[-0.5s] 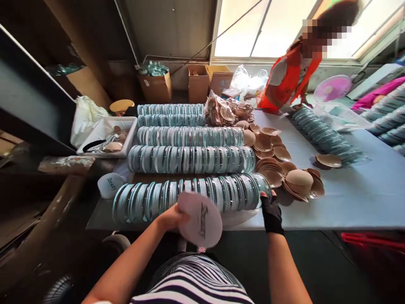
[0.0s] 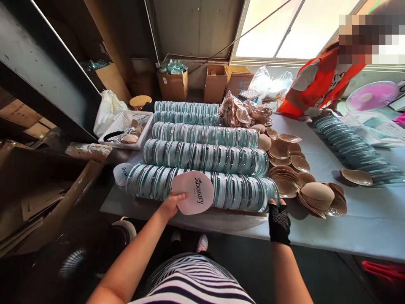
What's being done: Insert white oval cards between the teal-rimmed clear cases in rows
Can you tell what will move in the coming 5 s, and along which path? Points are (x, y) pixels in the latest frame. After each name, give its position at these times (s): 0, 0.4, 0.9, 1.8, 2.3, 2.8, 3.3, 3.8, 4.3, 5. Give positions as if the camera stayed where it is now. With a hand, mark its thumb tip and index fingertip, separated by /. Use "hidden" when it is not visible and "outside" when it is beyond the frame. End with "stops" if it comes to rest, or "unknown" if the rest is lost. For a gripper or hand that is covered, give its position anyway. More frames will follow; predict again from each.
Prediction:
stack of white oval cards: (192, 193) (190, 182) (199, 160) (199, 164) (202, 163) (194, 165) (189, 160) (189, 160) (189, 160) (187, 163)
white oval card: hidden (194, 183) (214, 222) hidden hidden hidden hidden hidden hidden hidden
white oval card: hidden hidden hidden hidden hidden (199, 166) (193, 215) (197, 191) hidden hidden
left hand: (188, 193)/(189, 185) (189, 183)/(190, 175) (195, 161)/(195, 156) (196, 164)/(195, 158) (199, 165)/(196, 159) (195, 168)/(194, 162) (186, 161)/(184, 156) (186, 161)/(184, 156) (185, 161)/(185, 158) (186, 166)/(186, 161)
right hand: (272, 199)/(278, 198) (201, 191)/(205, 179) (219, 231)/(219, 230) (207, 198)/(206, 201) (224, 175)/(225, 172) (205, 173)/(212, 165) (198, 222)/(198, 211) (195, 200)/(198, 196) (194, 199)/(193, 200) (191, 174)/(197, 163)

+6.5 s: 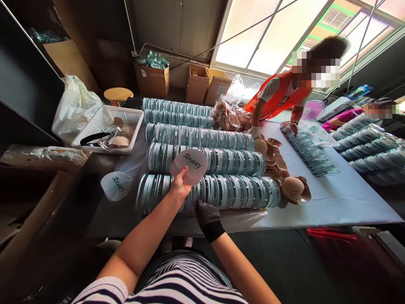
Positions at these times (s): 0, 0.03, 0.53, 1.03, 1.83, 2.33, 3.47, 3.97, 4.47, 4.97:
stack of white oval cards: (189, 165) (189, 165) (193, 168) (174, 165) (169, 164) (169, 167) (171, 177) (136, 166) (134, 167) (111, 186)
white oval card: hidden hidden hidden hidden hidden hidden (183, 175) (182, 225) (168, 205) (168, 207)
left hand: (186, 167)/(184, 164) (186, 167)/(184, 164) (190, 170)/(186, 165) (179, 168)/(175, 165) (169, 165)/(167, 162) (168, 166)/(169, 164) (180, 176)/(177, 171) (140, 165)/(137, 160) (141, 165)/(140, 160) (119, 185)/(92, 183)
right hand: (198, 203)/(197, 206) (198, 204)/(196, 206) (214, 182)/(213, 178) unknown

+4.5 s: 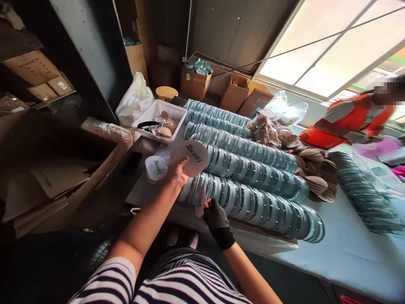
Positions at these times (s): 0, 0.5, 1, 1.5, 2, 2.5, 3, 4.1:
stack of white oval cards: (190, 157) (156, 168) (161, 168) stops
white oval card: hidden hidden hidden hidden hidden hidden (158, 157) (214, 176)
left hand: (188, 157)/(185, 153) (159, 169)/(140, 161) (190, 178)/(188, 168) (193, 178)/(190, 169) (169, 178)/(167, 167) (167, 179)/(167, 168) (155, 158)/(157, 159) (206, 207)/(212, 199)
right hand: (206, 203)/(205, 206) (206, 203)/(207, 208) (209, 200)/(206, 199) (202, 196)/(200, 193) (201, 203)/(203, 209) (200, 205)/(203, 212) (199, 205)/(200, 215) (202, 189)/(198, 180)

